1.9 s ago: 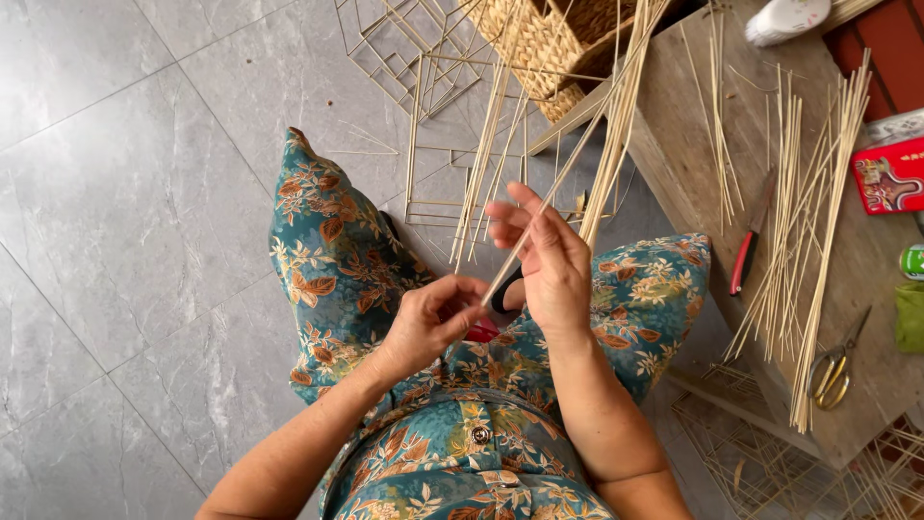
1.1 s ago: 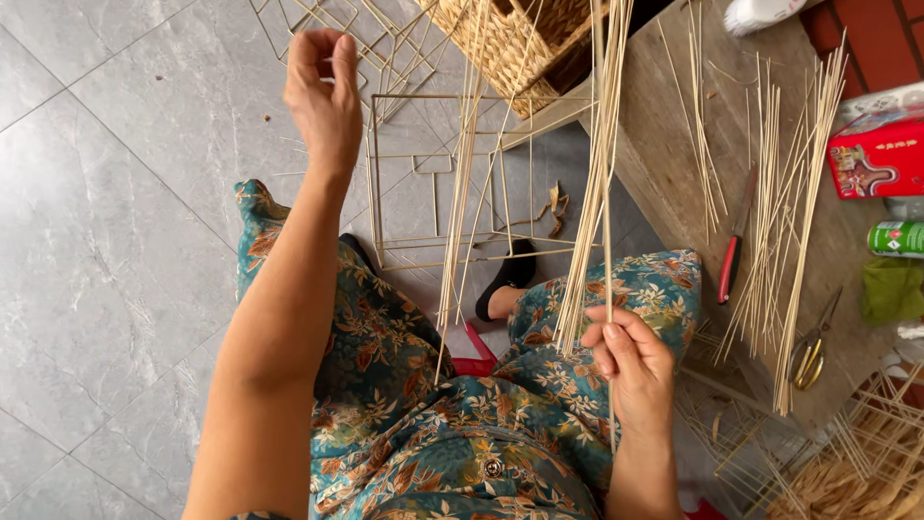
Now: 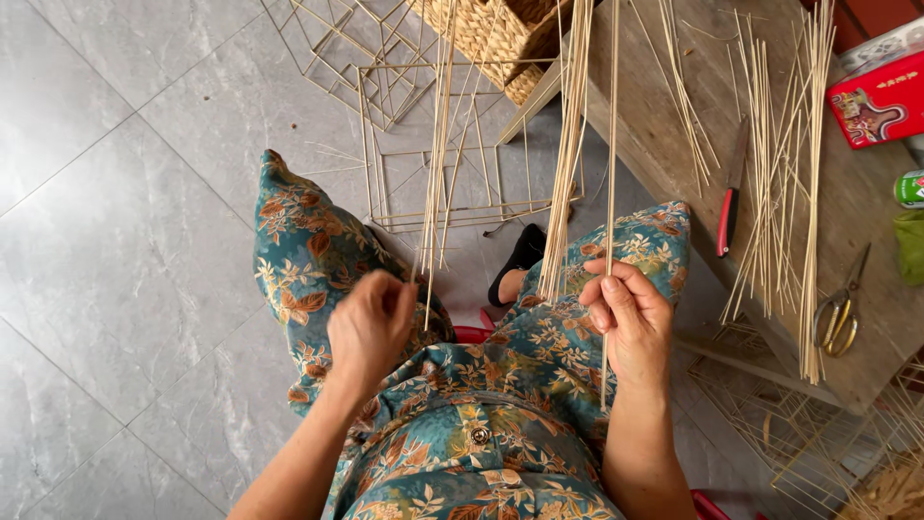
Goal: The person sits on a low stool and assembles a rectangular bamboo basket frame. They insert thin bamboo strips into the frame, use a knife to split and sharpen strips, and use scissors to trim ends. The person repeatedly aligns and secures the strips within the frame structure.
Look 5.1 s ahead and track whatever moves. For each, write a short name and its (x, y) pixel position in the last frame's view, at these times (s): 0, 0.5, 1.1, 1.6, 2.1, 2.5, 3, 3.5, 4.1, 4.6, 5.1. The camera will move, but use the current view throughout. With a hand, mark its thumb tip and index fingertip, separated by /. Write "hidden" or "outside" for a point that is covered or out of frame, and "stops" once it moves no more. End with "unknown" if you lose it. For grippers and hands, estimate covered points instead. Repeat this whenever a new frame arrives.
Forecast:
long bamboo strip: (611, 188) (613, 193) (627, 176) (633, 174) (653, 148) (429, 174) (266, 232) (202, 289) (302, 374) (314, 368) outside
rectangular wire basket frame: (344, 40) (344, 40) (344, 40) (297, 46) (86, 152) outside (207, 457) (196, 404) (129, 446) (134, 427) (147, 498)
left hand: (412, 287)/(399, 299) (357, 220)/(348, 227) (388, 52)/(385, 48) (293, 33)/(302, 41) (35, 48)/(17, 3) outside (110, 417)/(107, 324) (163, 468)/(178, 427) (92, 476)/(139, 446) (97, 476)/(143, 440) outside
right hand: (610, 280)/(595, 266) (612, 287)/(599, 264) (624, 286)/(609, 272) (626, 286)/(614, 266) (637, 261)/(625, 241) (509, 303)/(480, 278) (359, 297)/(352, 321) (484, 363)/(449, 345) (510, 353)/(484, 343) (519, 349)/(494, 340) (440, 500)/(389, 424)

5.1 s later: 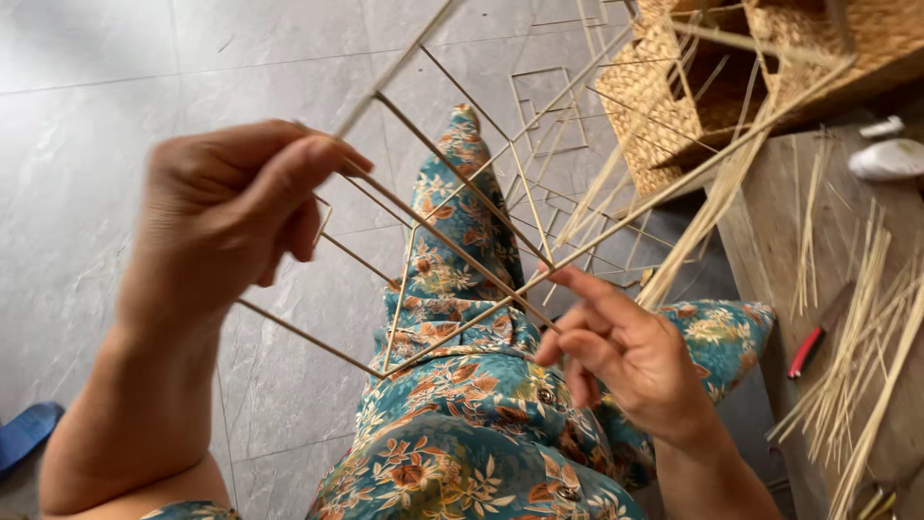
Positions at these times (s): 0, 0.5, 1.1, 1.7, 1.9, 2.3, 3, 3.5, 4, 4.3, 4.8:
long bamboo strip: (440, 238) (442, 205) (306, 278) (357, 323) (348, 349) (355, 314) (344, 315) (336, 313) (278, 316) (234, 318) (347, 384)
rectangular wire basket frame: (498, 166) (499, 156) (425, 146) (293, 202) (272, 189) (282, 184) (285, 196) (279, 193) (275, 200) (280, 196) (267, 182)
left hand: (321, 143)/(354, 166) (298, 89)/(340, 122) (215, 174)/(231, 148) (205, 277)/(203, 254) (184, 275)/(183, 249) (224, 270)/(194, 236) (212, 380)/(195, 300) (212, 329)/(215, 286) (188, 321)/(202, 279) (178, 321)/(191, 278) (187, 290)/(169, 261)
right hand: (576, 342)/(552, 280) (565, 305)/(540, 292) (331, 284)/(328, 300) (228, 335)/(254, 348) (214, 387)/(234, 378) (238, 371)/(262, 359) (247, 357)/(263, 358) (264, 342)/(280, 325) (471, 255)/(482, 242) (462, 251)/(453, 244) (349, 397)/(340, 383)

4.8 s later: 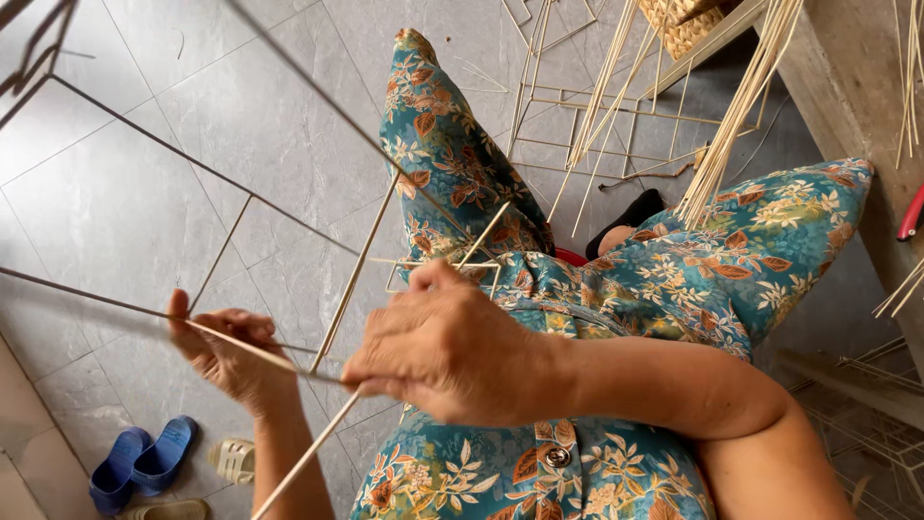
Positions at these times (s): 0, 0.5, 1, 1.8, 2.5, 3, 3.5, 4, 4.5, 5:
long bamboo strip: (361, 390) (374, 385) (359, 372) outside outside outside outside outside outside outside
rectangular wire basket frame: (224, 195) (217, 242) (244, 186) outside outside outside outside stops
small bundle of bamboo strips: (603, 79) (603, 79) (603, 79) (603, 79) (603, 79) (603, 79) (603, 79) (566, 84) outside outside
left hand: (204, 321)/(180, 298) (223, 296)/(206, 275) (229, 291)/(218, 266) outside outside (522, 0)/outside (607, 24)/outside (611, 36)/(616, 49) outside outside
right hand: (366, 402)/(352, 391) (359, 436)/(352, 427) (359, 386)/(354, 367) (912, 199)/(884, 193) (852, 266)/(839, 253) (855, 265)/(838, 253) (842, 246)/(833, 236) (835, 243)/(825, 234) (916, 242)/(910, 233) outside

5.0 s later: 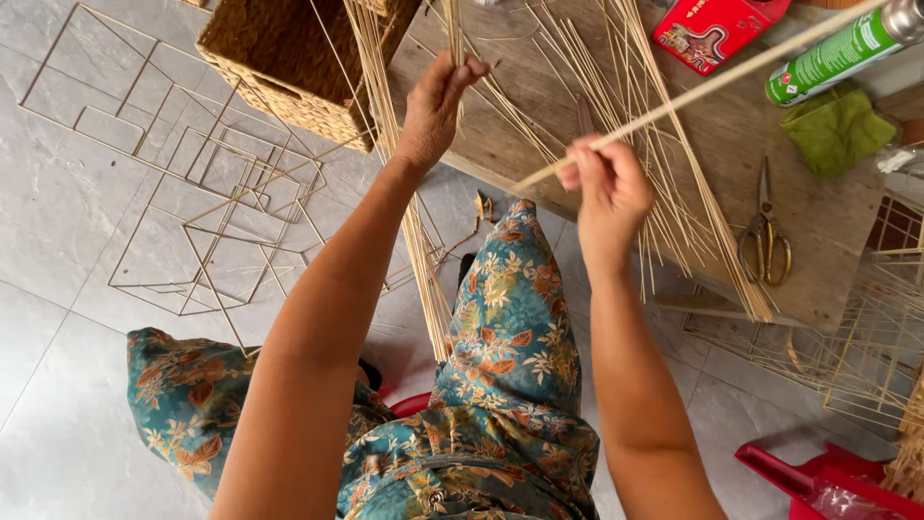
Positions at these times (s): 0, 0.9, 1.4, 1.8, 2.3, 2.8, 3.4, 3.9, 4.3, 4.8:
long bamboo strip: (686, 98) outside outside outside outside (459, 149) (446, 266) (435, 278) (425, 282) (415, 290)
small bundle of bamboo strips: (453, 36) outside outside outside (538, 23) (431, 172) (402, 278) (388, 287) (381, 274) (384, 280)
thin bamboo sliver: hidden hidden hidden hidden hidden hidden hidden hidden (397, 287) (374, 333)
left hand: (470, 63)/(484, 60) (480, 70)/(483, 69) (484, 75)/(486, 69) (489, 83)/(492, 74) (500, 206)/(501, 213) (413, 401)/(434, 407) (343, 499)/(367, 504) (330, 496)/(357, 487) (321, 496)/(346, 483) (323, 500)/(346, 486)
right hand: (586, 150)/(581, 145) (478, 63)/(483, 65) (479, 67)/(483, 68) (485, 75)/(489, 75) (505, 185)/(492, 164) (400, 396)/(396, 392) (360, 407)/(355, 403) (369, 378)/(348, 327) (415, 304)/(403, 279) (345, 294)/(339, 261)

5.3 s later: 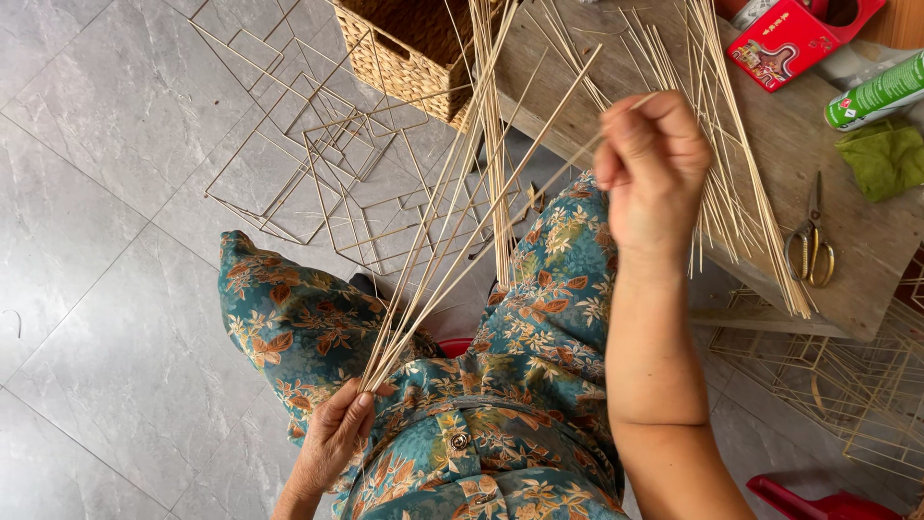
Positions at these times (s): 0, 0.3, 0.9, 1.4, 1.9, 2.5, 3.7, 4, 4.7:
small bundle of bamboo strips: (433, 217) (383, 252) (260, 238) (266, 229) (340, 191) (360, 183) (373, 191) stops
thin bamboo sliver: (520, 214) (706, 133) (725, 137) hidden hidden hidden hidden hidden hidden
thin flat bamboo strip: hidden hidden hidden hidden hidden hidden (613, 134) (600, 119) (584, 107)
left hand: (369, 392)/(391, 389) (346, 387)/(368, 385) (297, 370)/(319, 366) (291, 347)/(311, 347) (353, 275)/(371, 272) (376, 263)/(388, 251) (385, 282)/(358, 253) (346, 296)/(329, 272) (330, 306)/(320, 285)
right hand: (624, 116)/(623, 122) (902, 80)/(877, 97) (768, 216)/(762, 208) (659, 191)/(653, 182) (641, 187)/(634, 183) (634, 213)/(634, 200) (647, 149)/(646, 142) (617, 158)/(626, 156) (610, 141)/(614, 143)

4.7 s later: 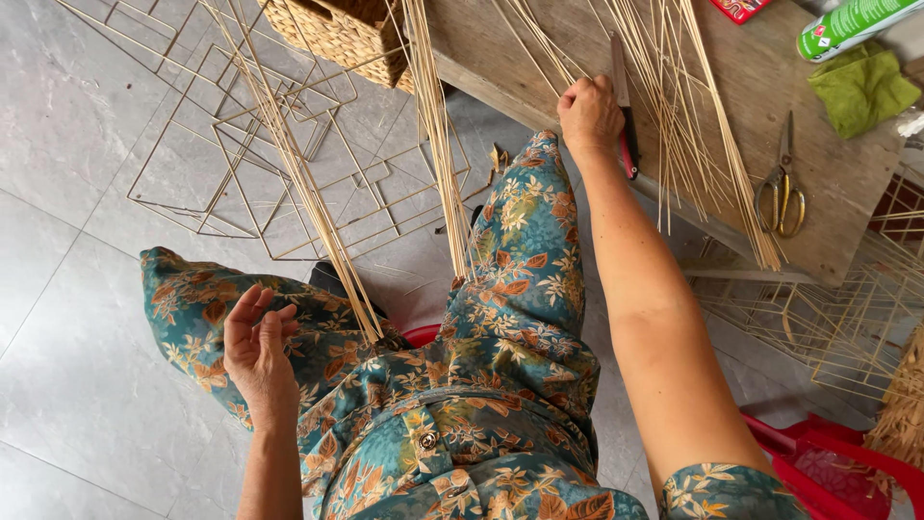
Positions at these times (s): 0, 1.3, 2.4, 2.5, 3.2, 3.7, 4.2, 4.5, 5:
red-handled knife: (624, 107) (624, 107) (628, 101) (650, 94) (422, 351) (362, 390) (471, 274) (368, 375) (375, 340)
thin flat bamboo strip: (531, 55) (440, 246) (260, 356) (258, 356) (266, 419) (312, 386) (353, 251) (262, 365) (391, 221)
left hand: (270, 312)/(257, 290) (399, 404)/(424, 378) (268, 372)/(255, 351) (267, 374)/(247, 353) (288, 416)/(268, 396) (315, 398)/(299, 381) (291, 386)/(298, 372) (196, 314)/(206, 289) (339, 342)/(355, 323)
right hand: (564, 91)/(568, 93) (469, 225)/(454, 200) (628, 109)/(638, 80) (646, 116)/(647, 90) (409, 381)/(410, 347) (365, 420)/(334, 336) (479, 304)/(440, 208) (363, 389)/(332, 334) (376, 364)/(351, 278)

